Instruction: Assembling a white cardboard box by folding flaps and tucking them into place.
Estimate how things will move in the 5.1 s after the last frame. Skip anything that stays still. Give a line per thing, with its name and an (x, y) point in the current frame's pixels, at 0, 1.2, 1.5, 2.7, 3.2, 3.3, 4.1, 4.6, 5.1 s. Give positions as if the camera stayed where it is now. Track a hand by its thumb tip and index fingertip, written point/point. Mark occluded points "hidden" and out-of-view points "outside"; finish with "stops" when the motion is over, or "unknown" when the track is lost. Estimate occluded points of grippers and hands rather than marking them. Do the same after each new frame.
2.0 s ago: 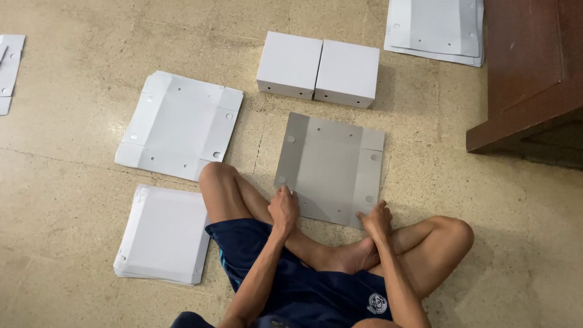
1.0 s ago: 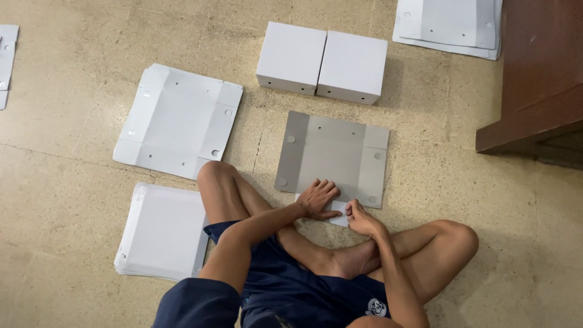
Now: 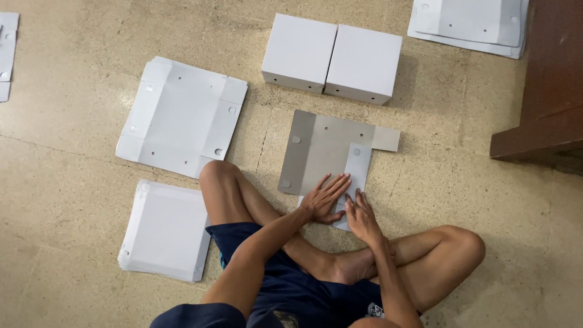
left hand: (341, 213)/(350, 181) (343, 212)/(347, 192) (343, 212)/(347, 192) (345, 212)/(354, 188) stops
right hand: (347, 204)/(347, 195) (357, 168)/(365, 154) (353, 191)/(360, 177) (345, 216)/(362, 181) (354, 178)/(364, 165) (355, 171)/(365, 158) (373, 150)/(400, 144) (354, 150)/(357, 144) (348, 146)/(357, 130)

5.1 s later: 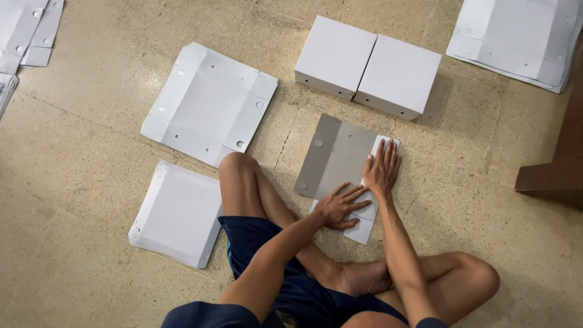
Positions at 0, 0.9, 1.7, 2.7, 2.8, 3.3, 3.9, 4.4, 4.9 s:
left hand: (357, 222)/(371, 202) (358, 220)/(371, 202) (359, 217)/(372, 205) (359, 213)/(368, 204) (359, 214)/(367, 204) (360, 217)/(357, 204) (353, 217)/(356, 200) (362, 213)/(356, 195) (315, 180)/(303, 166)
right hand: (371, 155)/(382, 140) (376, 160)/(386, 143) (377, 163)/(384, 146) (373, 157)/(383, 141) (374, 159)/(382, 143) (369, 173)/(375, 154) (359, 195)/(369, 176) (333, 217)/(354, 190) (333, 210)/(351, 190)

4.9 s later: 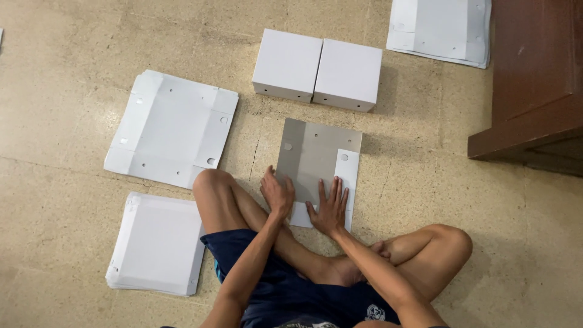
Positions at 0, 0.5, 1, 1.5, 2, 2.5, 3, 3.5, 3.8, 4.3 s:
left hand: (286, 177)/(272, 166) (308, 192)/(312, 173) (312, 168)/(311, 151) (310, 168)/(308, 150) (307, 181)/(307, 160) (319, 199)/(304, 178) (319, 209)/(302, 190) (319, 213)/(301, 195) stops
right hand: (307, 202)/(320, 180) (305, 205)/(313, 183) (305, 204)/(313, 183) (306, 204)/(316, 183) (307, 205)/(316, 182) (309, 211)/(315, 182) (318, 208)/(316, 182) (320, 211)/(316, 181) (317, 207)/(316, 180) (317, 211)/(314, 180)

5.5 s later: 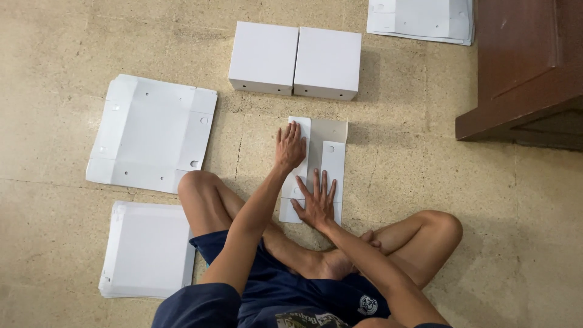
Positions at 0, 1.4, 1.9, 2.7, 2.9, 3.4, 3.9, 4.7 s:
left hand: (303, 139)/(297, 125) (300, 154)/(296, 135) (307, 146)/(297, 126) (311, 143)/(297, 122) stops
right hand: (293, 199)/(297, 177) (292, 200)/(297, 179) (292, 201)/(296, 177) (291, 199)/(295, 176) (291, 198)/(298, 175) (326, 151)/(350, 141) (316, 142)/(331, 124) (315, 142)/(326, 124)

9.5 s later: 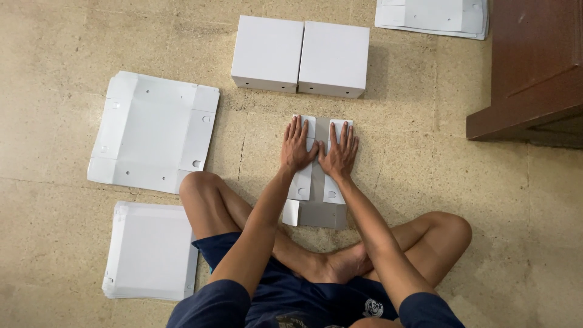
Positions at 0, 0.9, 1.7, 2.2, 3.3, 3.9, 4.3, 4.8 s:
left hand: (317, 144)/(306, 120) (317, 144)/(306, 120) (317, 144)/(306, 120) (316, 143)/(306, 120) (317, 142)/(306, 119) (316, 141)/(305, 119) (312, 136)/(308, 122) (307, 134)/(302, 116)
right hand: (320, 142)/(332, 124) (320, 142)/(332, 123) (320, 142)/(332, 123) (320, 141)/(332, 123) (320, 140)/(332, 122) (320, 140)/(331, 122) (322, 140)/(335, 120) (343, 131)/(350, 121)

